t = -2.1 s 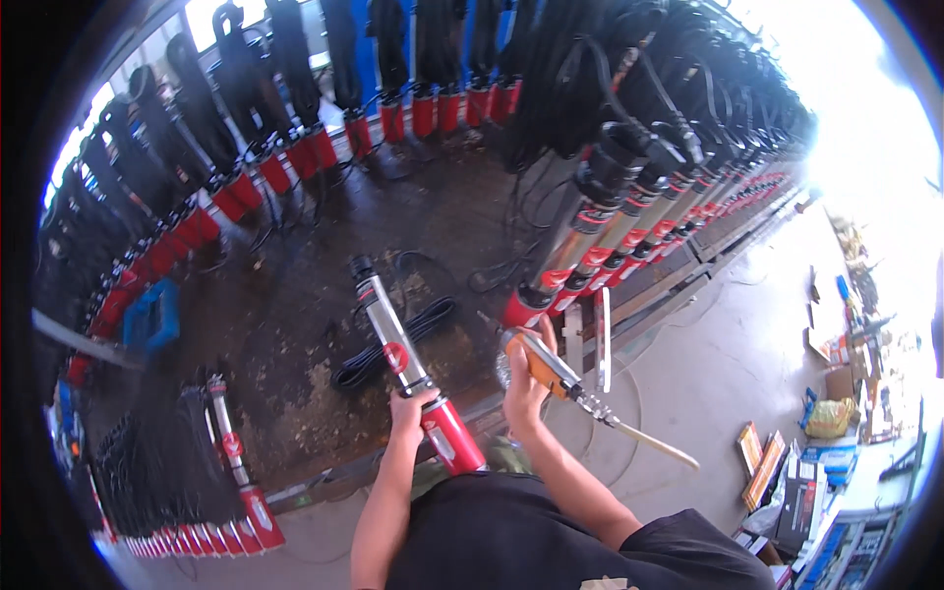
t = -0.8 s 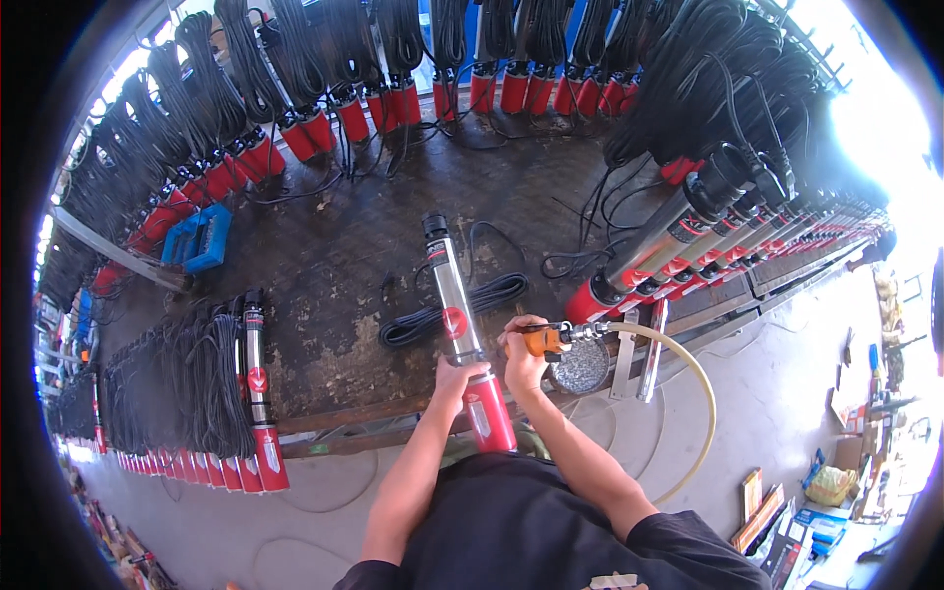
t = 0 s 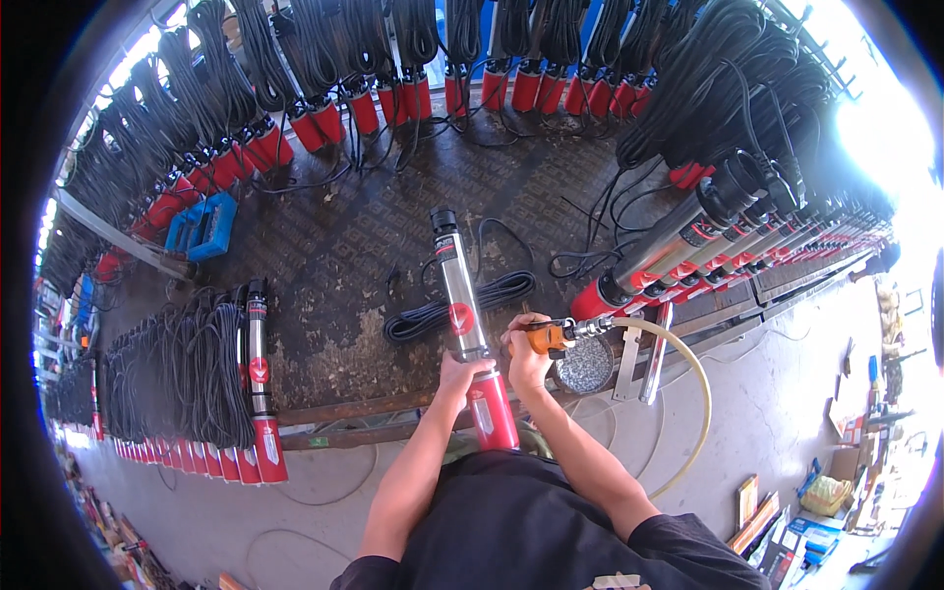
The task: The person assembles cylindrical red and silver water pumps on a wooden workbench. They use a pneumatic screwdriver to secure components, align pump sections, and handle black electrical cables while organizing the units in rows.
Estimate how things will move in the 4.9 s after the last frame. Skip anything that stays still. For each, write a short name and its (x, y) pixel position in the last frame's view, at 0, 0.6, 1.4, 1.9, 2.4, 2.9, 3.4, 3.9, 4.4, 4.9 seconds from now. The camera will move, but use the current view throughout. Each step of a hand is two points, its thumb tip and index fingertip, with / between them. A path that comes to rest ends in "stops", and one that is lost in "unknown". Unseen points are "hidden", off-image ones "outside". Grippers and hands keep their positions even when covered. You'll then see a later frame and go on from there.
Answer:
orange pneumatic screwdriver: (544, 338) (542, 346) (538, 348) (535, 345) (601, 381) (677, 418) (666, 403) (638, 391) (551, 396) (541, 362)
left hand: (492, 362)/(474, 348) (491, 362)/(469, 349) (491, 362)/(469, 351) (488, 363)/(467, 353) (497, 355)/(477, 336) (590, 360)/(588, 363) (565, 357)/(573, 354) (530, 355)/(540, 358) (487, 371)/(490, 378) (457, 372)/(467, 373)
right hand: (513, 332)/(525, 320) (511, 338)/(520, 325) (509, 338)/(517, 328) (505, 337)/(513, 329) (581, 355)/(585, 347) (660, 387)/(673, 381) (644, 374)/(655, 366) (610, 366)/(619, 357) (521, 381)/(529, 372) (513, 352)/(518, 342)

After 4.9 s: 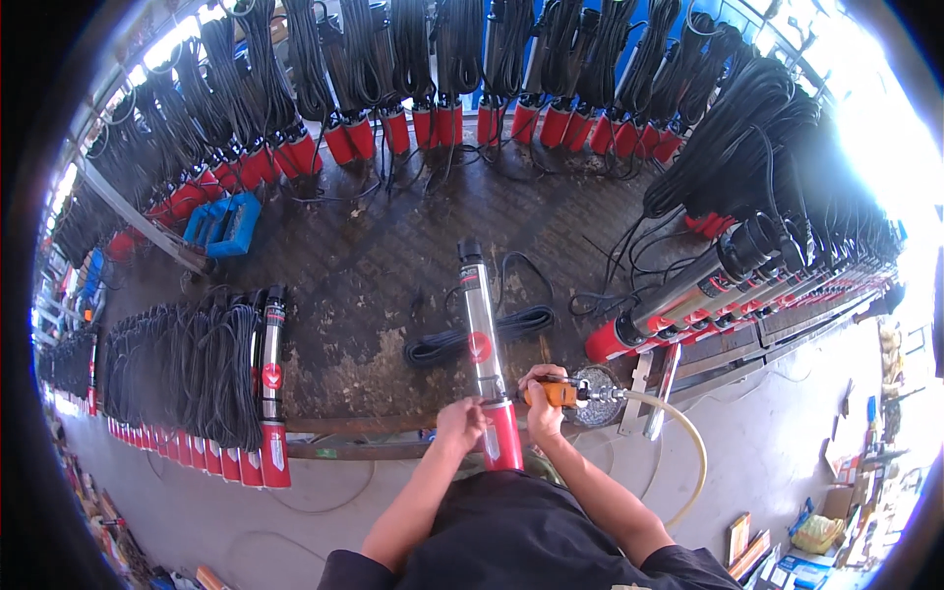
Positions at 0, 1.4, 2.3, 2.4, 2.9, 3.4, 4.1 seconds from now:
red and silver water pump: (487, 364) (494, 386) stops
orange pneumatic screwdriver: (556, 394) (635, 433) (661, 411) (649, 391) (514, 298) (507, 280) (506, 266)
left hand: (471, 397)/(481, 399) (510, 396)/(484, 404) (574, 368)/(583, 376) (552, 357)/(563, 363) (480, 300)/(483, 305) (466, 309)/(473, 300) (456, 313)/(467, 317)
right hand: (530, 383)/(536, 374) (613, 412)/(622, 404) (637, 388)/(650, 374) (618, 372)/(629, 356) (490, 292)/(493, 279) (483, 278)/(481, 268) (481, 268)/(480, 258)

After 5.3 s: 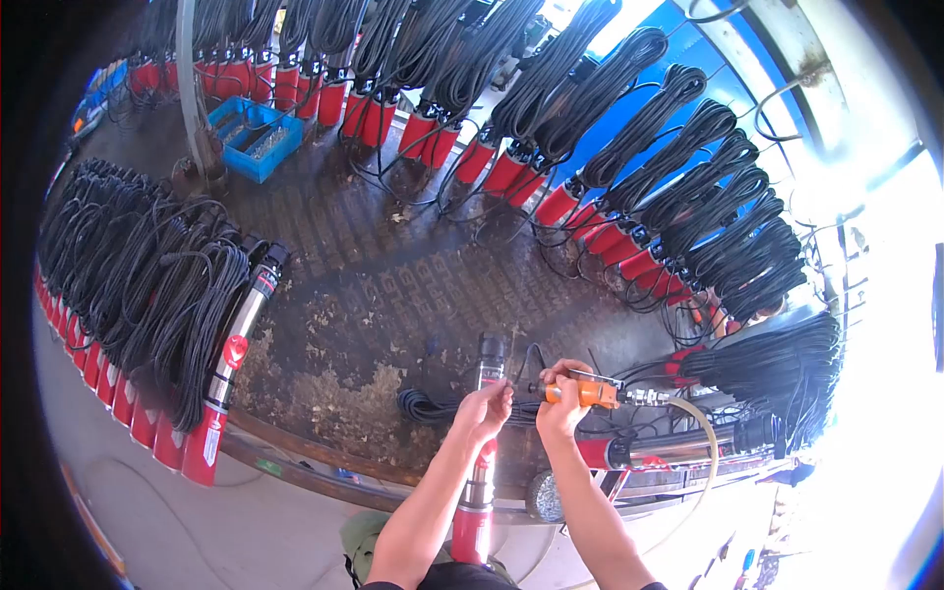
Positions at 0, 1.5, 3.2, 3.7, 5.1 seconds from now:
red and silver water pump: (481, 463) (488, 454) (358, 429) (402, 446) (462, 481)
orange pneumatic screwdriver: (586, 392) (542, 351) (556, 489) (563, 497) (563, 497)
long silver cable guard strip: hidden hidden hidden (604, 486) (526, 485)
left hand: (501, 379)/(503, 384) (499, 464)/(469, 447) (399, 462)/(372, 435) (440, 477)/(415, 451) (539, 447)/(531, 430)
right hand: (559, 379)/(565, 366) (517, 341)/(522, 337) (556, 465)/(544, 462) (593, 496)/(594, 500) (513, 514)/(521, 502)

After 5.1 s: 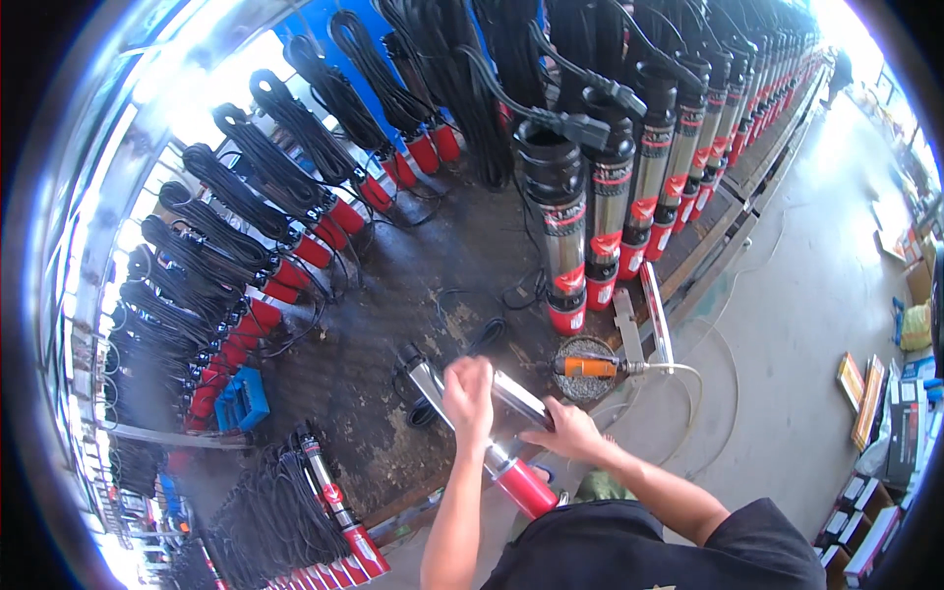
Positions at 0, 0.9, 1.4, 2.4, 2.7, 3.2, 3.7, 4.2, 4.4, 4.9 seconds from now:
long silver cable guard strip: (519, 400) (472, 274) (429, 333) (452, 403) (460, 406) stops
left hand: (484, 371)/(466, 366) (398, 364)/(404, 372) (420, 333)/(426, 331) (409, 329)/(417, 332) (449, 376)/(430, 384) (441, 374)/(412, 373) (441, 373)/(411, 372) (444, 372)/(418, 381) (445, 371)/(418, 377) (445, 369)/(415, 372)
right hand: (524, 434)/(540, 411) (455, 267)/(452, 276) (425, 361)/(435, 351) (452, 407)/(453, 384) (459, 412)/(453, 387) (603, 387)/(588, 383) (600, 384)/(599, 383) (516, 373)/(517, 370) (438, 361)/(438, 355) (420, 347)/(417, 344)

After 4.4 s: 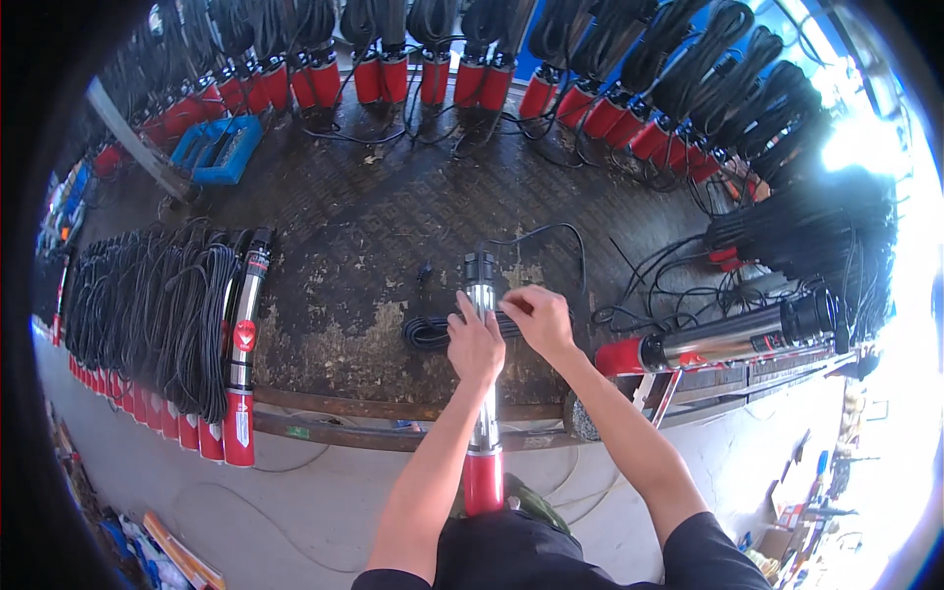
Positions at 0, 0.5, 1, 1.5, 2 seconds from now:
orange pneumatic screwdriver: (595, 410) (597, 414) (597, 414) (597, 414) (624, 415)
right hand: (508, 306)/(511, 301) (493, 274)/(490, 268) (488, 289)/(489, 286) (565, 370)/(548, 378) (629, 408)/(615, 404)

